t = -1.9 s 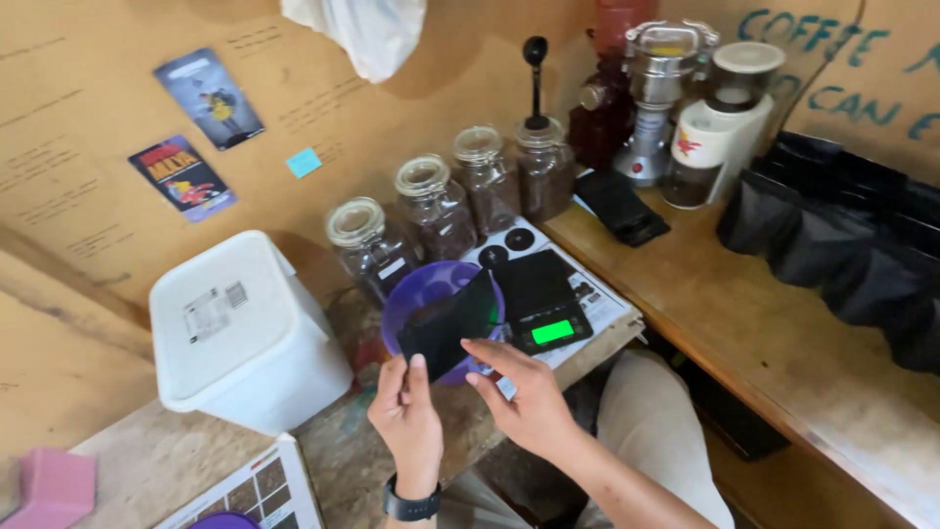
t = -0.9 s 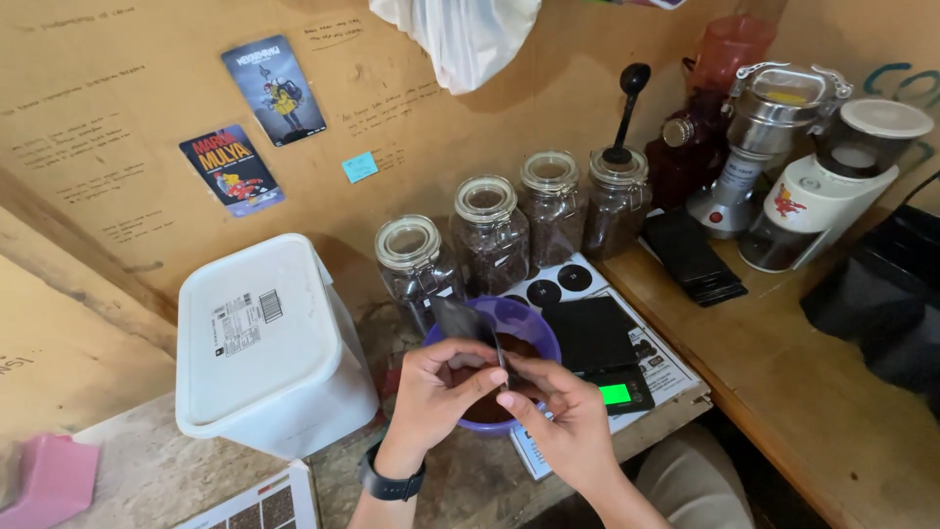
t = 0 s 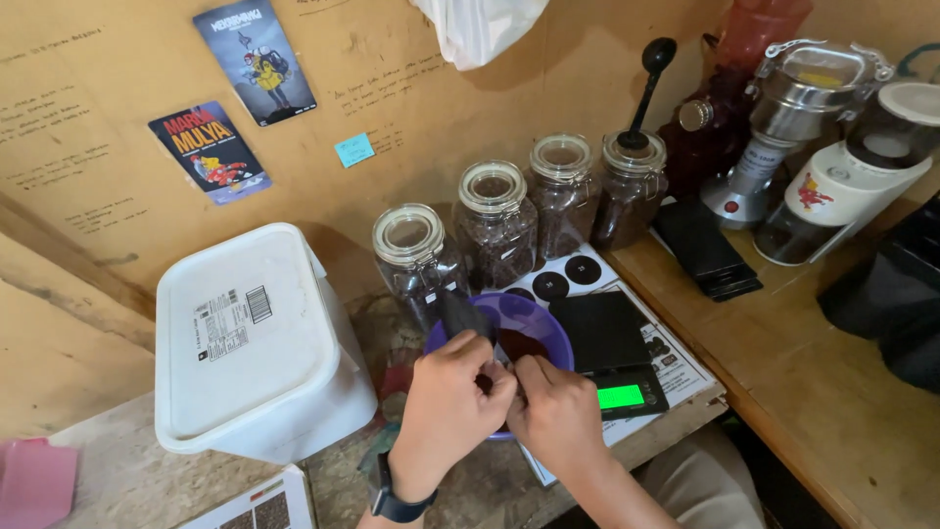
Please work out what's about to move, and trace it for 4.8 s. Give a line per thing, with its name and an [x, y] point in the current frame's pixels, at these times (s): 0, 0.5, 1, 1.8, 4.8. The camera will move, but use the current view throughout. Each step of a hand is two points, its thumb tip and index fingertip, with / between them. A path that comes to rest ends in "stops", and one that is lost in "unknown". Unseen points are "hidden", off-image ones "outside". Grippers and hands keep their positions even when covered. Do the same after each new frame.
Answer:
black stand-up coffee pouch: [467, 323] [517, 332] [456, 313] [492, 297] [495, 333]
left hand: [489, 368]/[469, 383] [499, 370]/[485, 386] [540, 248]/[538, 258] [624, 220]/[622, 228] [468, 366]/[474, 369]
right hand: [512, 374]/[528, 395] [521, 381]/[534, 398] outside outside [902, 465]/[921, 464]

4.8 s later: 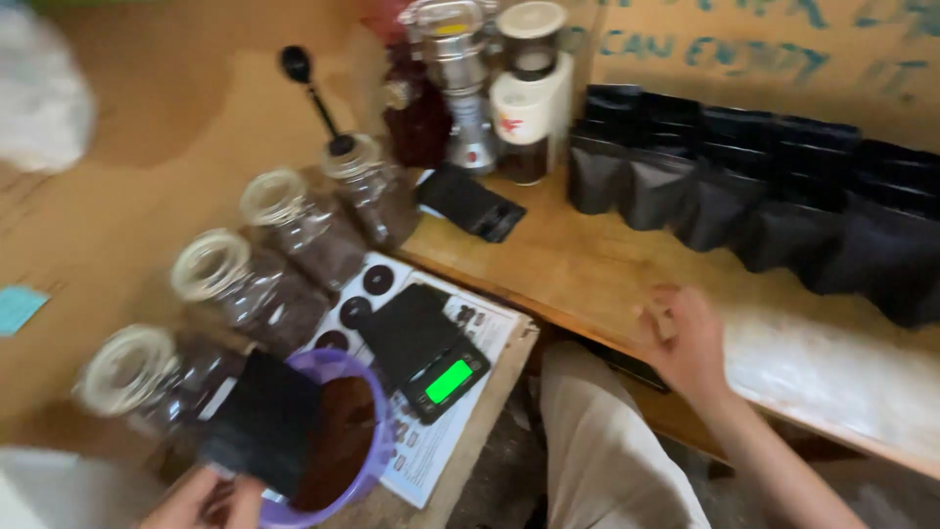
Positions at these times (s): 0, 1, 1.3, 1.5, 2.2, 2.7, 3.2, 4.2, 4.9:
black stand-up coffee pouch: [264, 420] [231, 438] [239, 427] [254, 396] [244, 419] [173, 411] [160, 420] [213, 421] [209, 451]
left hand: [247, 474]/[258, 472] [267, 472]/[263, 484] [277, 463]/[267, 478] [290, 446]/[281, 463] [268, 439]/[214, 394] [239, 429]/[177, 405] [169, 450]/[25, 467] [61, 486]/[51, 483] [91, 512]/[88, 524]
right hand: [643, 310]/[652, 302] [324, 414]/[328, 427] [318, 423]/[323, 416] [305, 427]/[324, 427] [292, 435]/[319, 445] [259, 467]/[255, 438] [270, 423]/[267, 430] [324, 412]/[329, 384] [300, 431]/[331, 432]

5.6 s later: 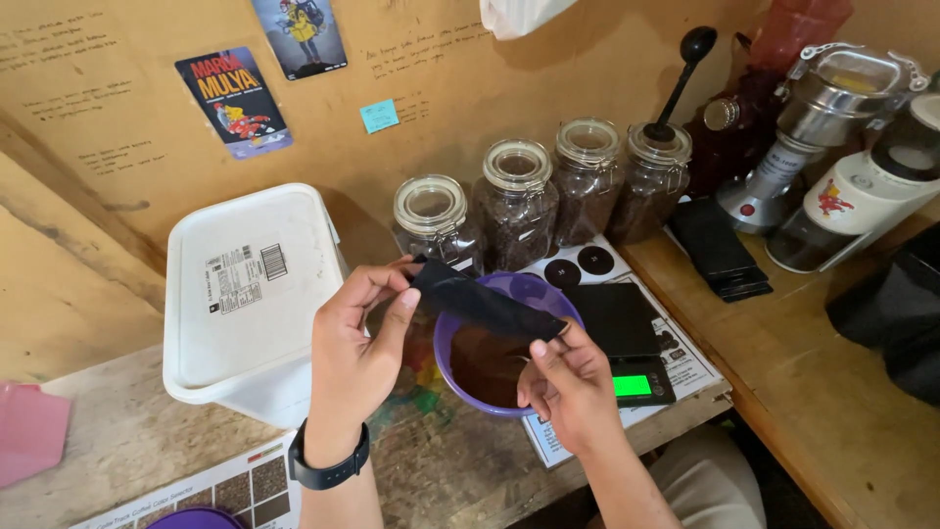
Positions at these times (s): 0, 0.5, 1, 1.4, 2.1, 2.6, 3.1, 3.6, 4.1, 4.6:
black stand-up coffee pouch: [485, 303] [481, 310] [472, 302] [460, 304] [476, 277] [481, 287] [447, 277] [429, 257] [452, 271] [429, 299]
metal spoon: hidden hidden hidden hidden hidden hidden hidden hidden [561, 369] [540, 373]
left hand: [410, 291]/[408, 299] [404, 299]/[401, 304] [393, 297]/[391, 297] [385, 298]/[380, 302] [498, 295]/[449, 248] [516, 319]/[493, 275] [470, 297]/[444, 245] [468, 297]/[445, 242] [484, 295]/[472, 262] [461, 319]/[454, 291]
right hand: [533, 346]/[540, 347] [521, 353]/[529, 348] [524, 348]/[522, 314] [520, 350]/[516, 357] [520, 345]/[518, 372] [516, 355]/[510, 369] [529, 384]/[515, 352] [589, 378]/[591, 356] [582, 391]/[596, 361] [540, 369]/[544, 376]

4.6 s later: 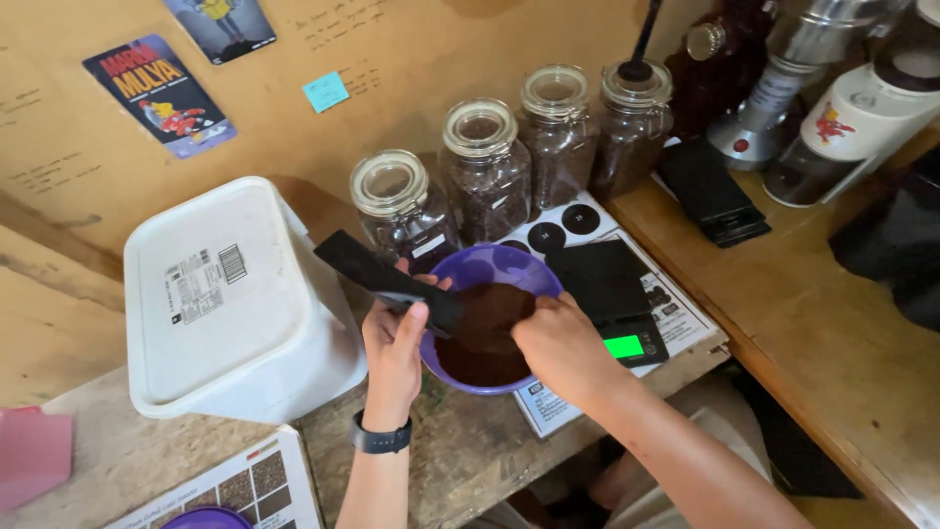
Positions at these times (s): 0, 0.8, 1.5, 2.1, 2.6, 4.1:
black stand-up coffee pouch: [389, 282] [376, 294] [410, 284] [410, 292] [401, 295] [394, 298]
metal spoon: [515, 345] [488, 353] [512, 320] [475, 296] [529, 291] [495, 330]
left hand: [423, 300]/[417, 271] [409, 309]/[405, 283] [449, 279]/[443, 274] [411, 287]/[446, 281] [394, 284]/[434, 275] [408, 295]/[432, 291]
right hand: [521, 338]/[526, 344] [507, 336]/[514, 348] [540, 311]/[531, 317] [493, 322]/[479, 307] [575, 300]/[558, 301] [520, 319]/[515, 322]

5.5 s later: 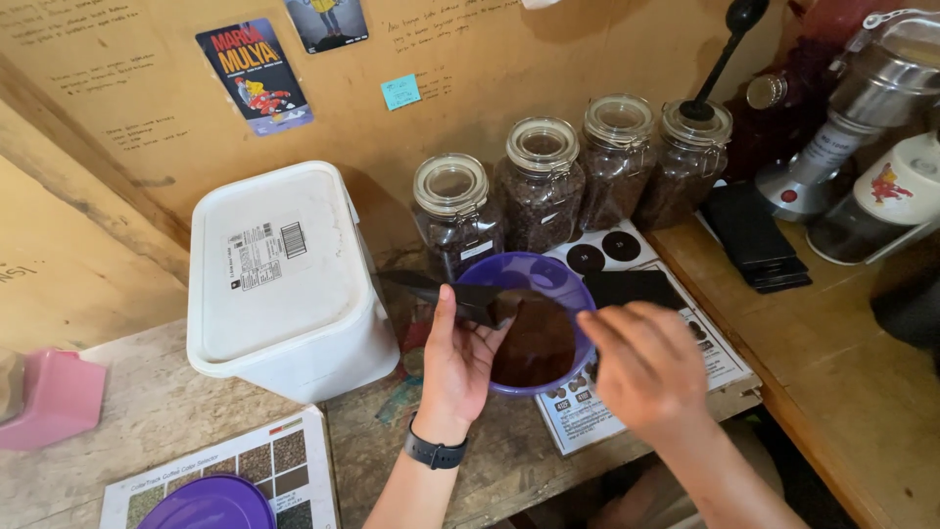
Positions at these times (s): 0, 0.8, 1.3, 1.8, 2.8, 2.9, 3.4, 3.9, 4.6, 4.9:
black stand-up coffee pouch: [448, 295] [447, 297] [458, 298] [467, 298] [467, 303] [467, 301] [483, 309] [527, 320] stops
metal spoon: hidden [522, 350] [578, 328] [533, 312] [550, 323] [551, 340] hidden hidden [551, 343] [551, 343]
left hand: [446, 288]/[483, 276] [445, 289]/[474, 282] [460, 291]/[490, 286] [467, 287]/[499, 287] [455, 296]/[486, 287] [454, 296]/[492, 286] [459, 297]/[521, 294] [483, 313]/[487, 339] [487, 314]/[491, 318] [482, 317]/[486, 318]
right hand: [603, 321]/[589, 318] [530, 347]/[525, 351] [610, 323]/[601, 323] [556, 320]/[546, 316] [583, 340]/[572, 332] [583, 341]/[574, 350] [544, 321]/[540, 319] [584, 310]/[581, 306] [576, 309]/[567, 299] [567, 319]/[566, 311]

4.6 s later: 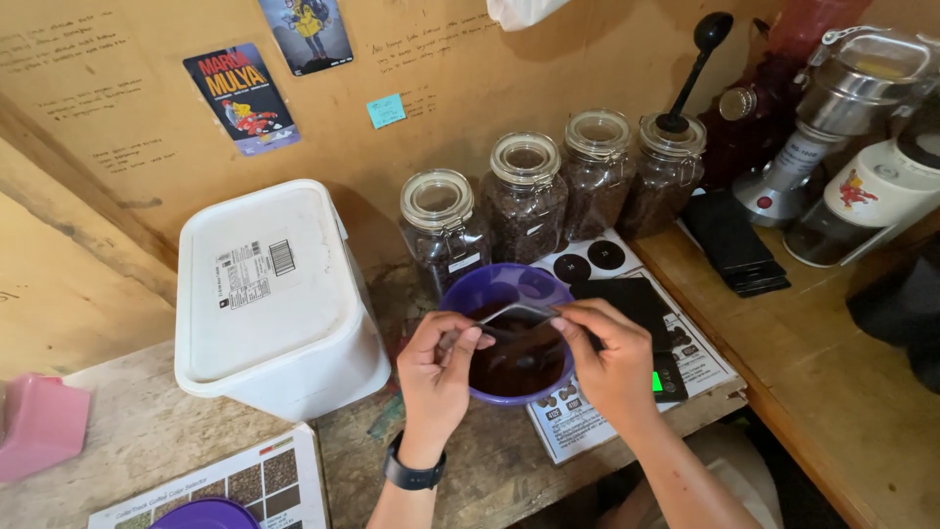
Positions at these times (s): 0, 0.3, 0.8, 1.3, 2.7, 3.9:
black stand-up coffee pouch: [517, 335] [512, 333] [518, 331] [526, 320] [626, 407] [642, 296]
left hand: [473, 329]/[477, 333] [468, 332]/[472, 332] [482, 332]/[482, 336] [487, 333]/[488, 335] [561, 445]/[557, 436] [485, 365]/[483, 361]
right hand: [560, 321]/[551, 312] [551, 331]/[551, 324] [555, 328]/[554, 329] [564, 328]/[565, 334] [656, 422]/[656, 412] [656, 335]/[672, 318]

